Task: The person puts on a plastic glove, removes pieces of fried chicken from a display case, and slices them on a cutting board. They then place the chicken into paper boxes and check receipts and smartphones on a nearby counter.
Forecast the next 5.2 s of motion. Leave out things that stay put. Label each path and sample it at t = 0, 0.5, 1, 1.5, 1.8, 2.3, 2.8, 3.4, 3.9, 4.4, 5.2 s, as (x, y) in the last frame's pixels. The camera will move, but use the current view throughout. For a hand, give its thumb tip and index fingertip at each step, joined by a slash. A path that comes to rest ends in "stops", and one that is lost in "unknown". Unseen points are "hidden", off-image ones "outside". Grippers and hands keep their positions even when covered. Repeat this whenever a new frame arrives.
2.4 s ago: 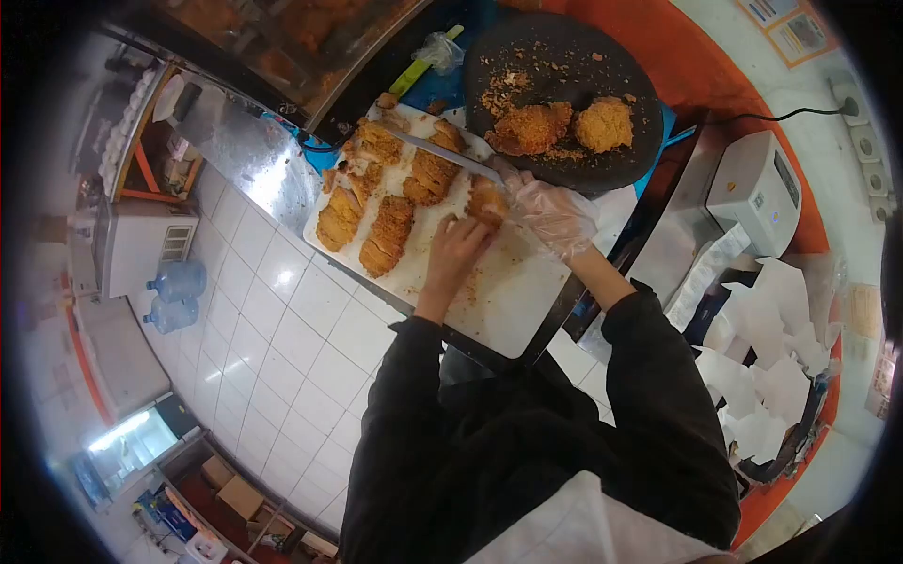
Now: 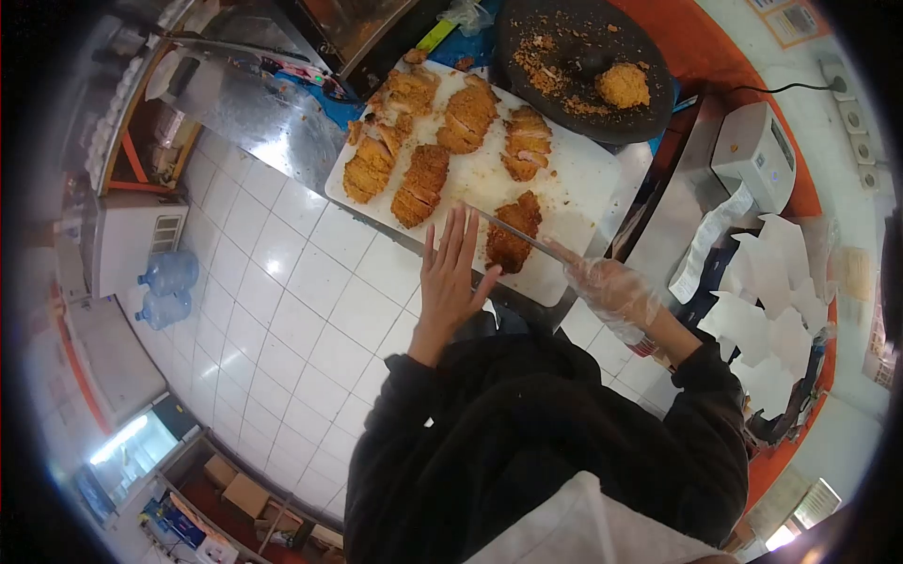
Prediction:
blue kitchen knife: (525, 238) (532, 242) (518, 265) (527, 230) (533, 218) (549, 219) (556, 229) (559, 87) stops
golden fried chicken piece: (625, 86) (625, 86) (625, 86) (625, 86) (625, 86) (625, 86) (625, 86) (625, 86) (625, 86) (665, 92) (551, 228)
dark brown fried chicken piece: (514, 233) (514, 233) (514, 233) (514, 233) (514, 233) (514, 233) (514, 233) (501, 232) (469, 203) stops
left hand: (498, 262)/(465, 210) (490, 246)/(488, 200) (482, 267)/(481, 216) (505, 239)/(507, 189) (505, 226)/(508, 181) (509, 215)/(516, 173) (516, 214)/(511, 164) (502, 274)/(464, 217) (465, 248)/(426, 187) (469, 274)/(408, 211) (510, 251)/(506, 211)
right hand: (584, 260)/(563, 246) (583, 281)/(581, 287) (557, 302)/(549, 297) (570, 281)/(569, 277) (572, 266)/(565, 250) (577, 249)/(580, 247) (584, 235)/(578, 223) (531, 212)/(530, 165) (561, 109)/(580, 85) (651, 91)/(663, 68) (602, 111)/(600, 83)

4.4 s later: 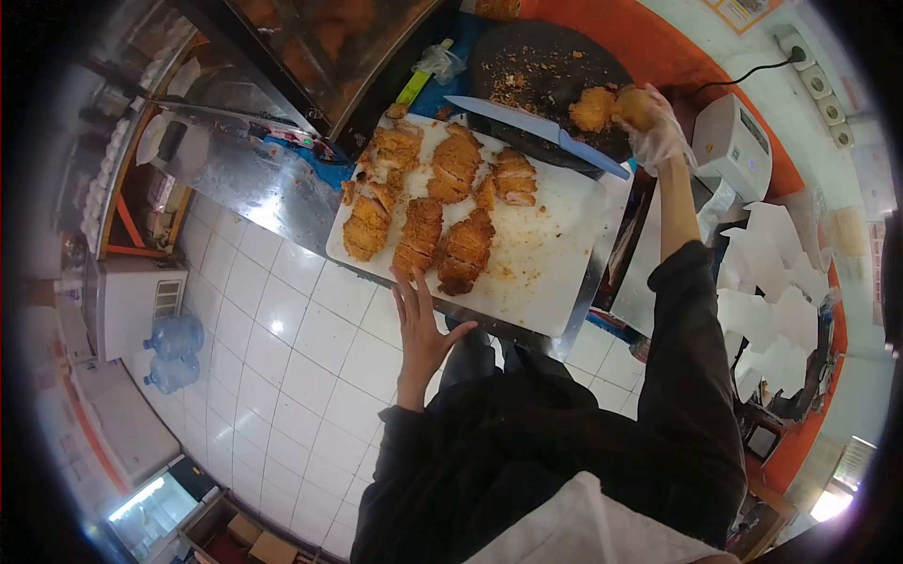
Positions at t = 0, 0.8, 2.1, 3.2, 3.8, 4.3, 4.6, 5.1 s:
blue kitchen knife: (543, 131) (542, 131) (561, 275) (584, 247) (563, 127) (576, 124) stops
golden fried chicken piece: (635, 109) (547, 260) (547, 260) (547, 260) (547, 260) (553, 259) (535, 245) (827, 326)
left hand: (476, 318)/(411, 266) (512, 290)/(503, 253) (538, 277)/(535, 238) (555, 242)/(561, 205) (554, 253)/(540, 201) (455, 311)/(448, 273) (464, 317)/(456, 281) (641, 323)/(632, 299)
right hand: (622, 111)/(629, 86) (579, 141)/(573, 115) (586, 309)/(578, 274) (609, 280)/(593, 246) (606, 168)/(581, 126) (565, 253)/(580, 241) (541, 242)/(542, 232) (818, 329)/(828, 320)

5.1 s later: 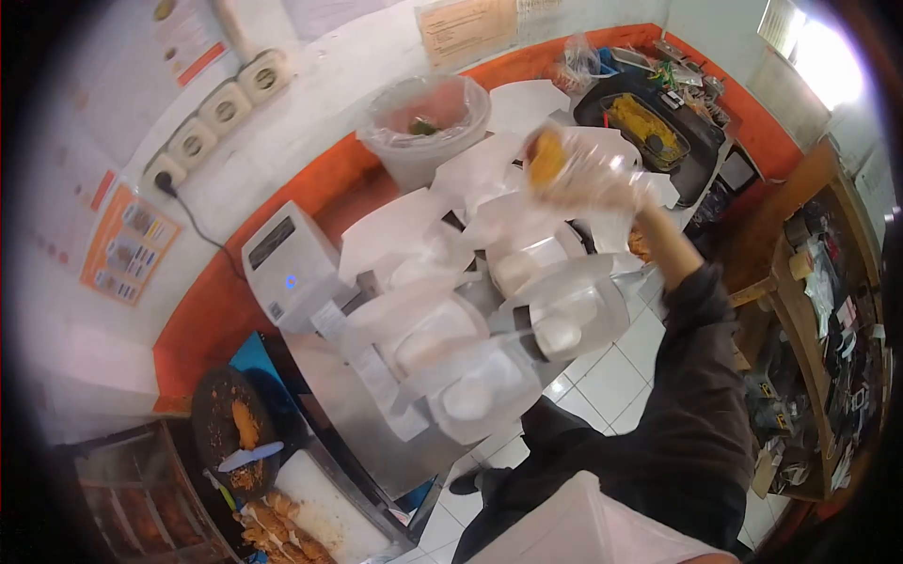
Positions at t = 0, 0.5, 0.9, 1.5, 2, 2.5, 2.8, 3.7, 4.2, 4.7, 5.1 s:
golden fried chicken piece: (547, 158) (590, 173) hidden hidden hidden hidden hidden hidden hidden hidden hidden
white paper receipt: hidden hidden hidden (847, 343) (847, 343) (847, 343) (847, 343) (859, 346) (844, 365) (854, 382) (854, 380)
left hand: (375, 524)/(357, 516) (399, 482)/(382, 477) (404, 455)/(390, 445) (679, 405)/(682, 400) (830, 380)/(828, 379) (837, 412)/(839, 410) (833, 414)/(834, 411) (859, 348)/(858, 338) (834, 364)/(844, 345) (860, 379)/(861, 370) (856, 381)/(855, 376)
right hand: (535, 200)/(530, 162) (596, 170)/(583, 157) (698, 218)/(687, 184) (758, 414)/(755, 401) (827, 424)/(825, 419) (834, 452)/(824, 453) (842, 442)/(834, 443) (849, 368)/(850, 360) (848, 378)/(847, 376) (851, 389)/(849, 381) (856, 384)/(853, 382)

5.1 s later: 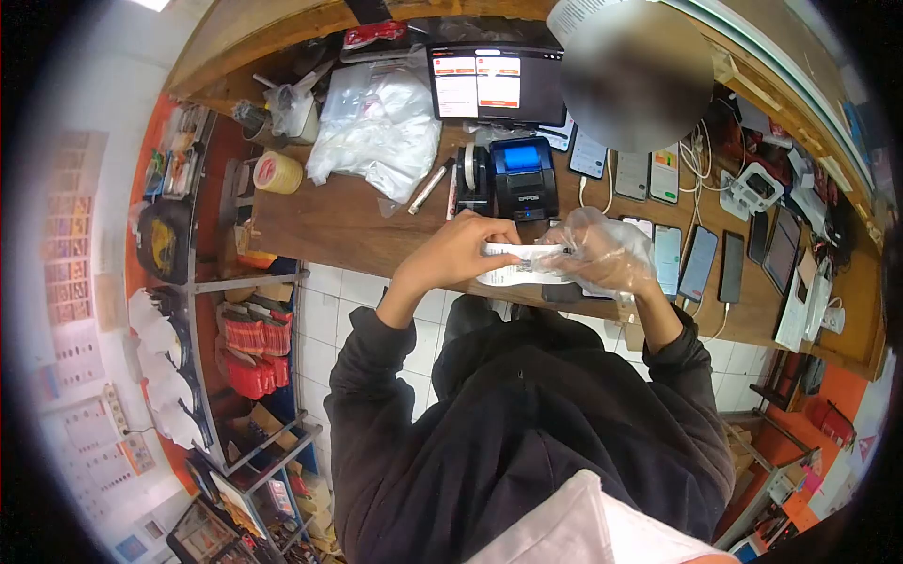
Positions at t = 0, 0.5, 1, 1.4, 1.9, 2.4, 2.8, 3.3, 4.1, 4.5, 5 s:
white paper receipt: (508, 262) (479, 241) (503, 236) outside outside outside hidden hidden hidden hidden hidden
white paper receipt: (553, 262) (551, 223) (541, 226) (603, 205) (588, 228) (534, 223) (259, 448) (283, 548) outside hidden hidden
left hand: (513, 262)/(513, 244) (476, 236)/(472, 228) (506, 223)/(506, 190) (425, 9)/outside outside (408, 47)/outside (280, 461)/(264, 450) (281, 553)/(281, 553) outside outside outside
right hand: (546, 257)/(551, 244) (556, 220)/(554, 201) (527, 241)/(528, 229) (589, 200)/(582, 190) (565, 218)/(565, 215) (526, 196)/(527, 176) (243, 446)/(236, 425) (265, 491)/(255, 477) (247, 529)/(245, 527) (240, 523)/(237, 518) (228, 516)/(221, 511)

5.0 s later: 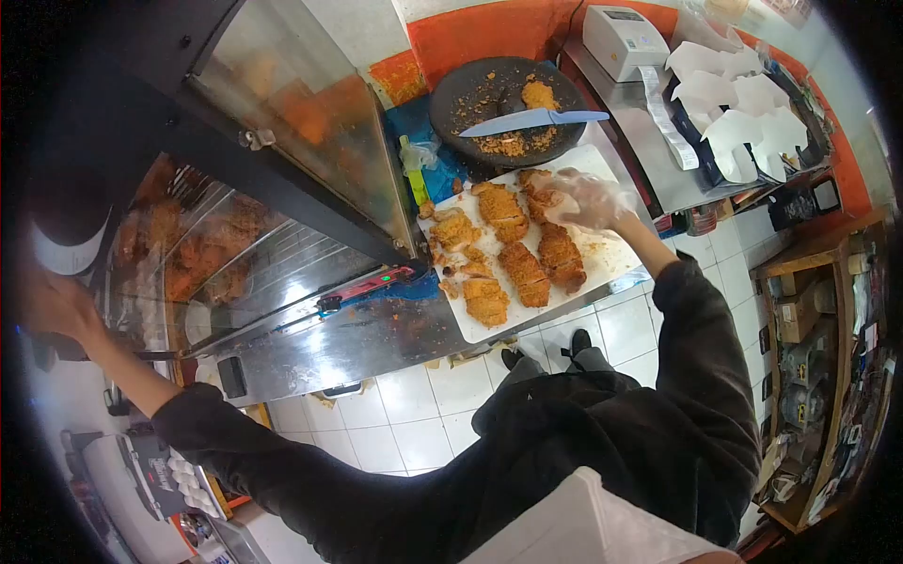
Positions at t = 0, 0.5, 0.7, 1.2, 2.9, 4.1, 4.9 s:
dark brown fried chicken piece: (562, 258) (562, 258) (562, 258) (562, 258) (562, 258) (547, 259) (732, 99)
small sliced fried chicken piece: (540, 192) (535, 197) (537, 195) (525, 201) (741, 66) hidden hidden
right hand: (558, 211)/(544, 178) (539, 202)/(526, 175) (556, 202)/(526, 177) (548, 202)/(529, 191) (744, 64)/(741, 58) (549, 270)/(536, 249) (742, 105)/(715, 98)

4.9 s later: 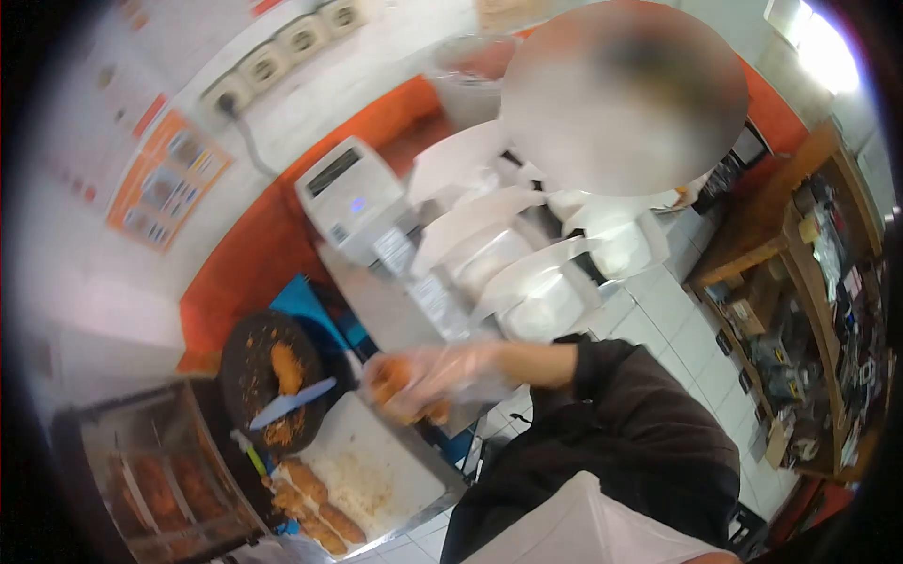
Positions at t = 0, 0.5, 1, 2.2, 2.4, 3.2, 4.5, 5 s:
dark brown fried chicken piece: (402, 386) (632, 232) (627, 235) (627, 235) (627, 235) (627, 235) (627, 235) hidden
oblong sliced fried chicken piece: (341, 525) (341, 525) (341, 525) (430, 276) (582, 145) hidden (594, 185) hidden
broad sliced fried chicken piece: (305, 481) (305, 481) (305, 481) (305, 481) (305, 481) (300, 485) (552, 105) hidden
left hand: (422, 545)/(420, 535) (415, 540)/(409, 530) (467, 559)/(457, 551) (437, 562)/(434, 551) (438, 562)/(434, 551) outside/(457, 552) (449, 534)/(451, 527) outside
right hand: (401, 420)/(378, 393) (625, 254)/(617, 220) (392, 443)/(356, 432) (439, 308)/(424, 277) (584, 164)/(580, 146) (325, 495)/(289, 470) (557, 117)/(549, 105) (342, 253)/(312, 237)

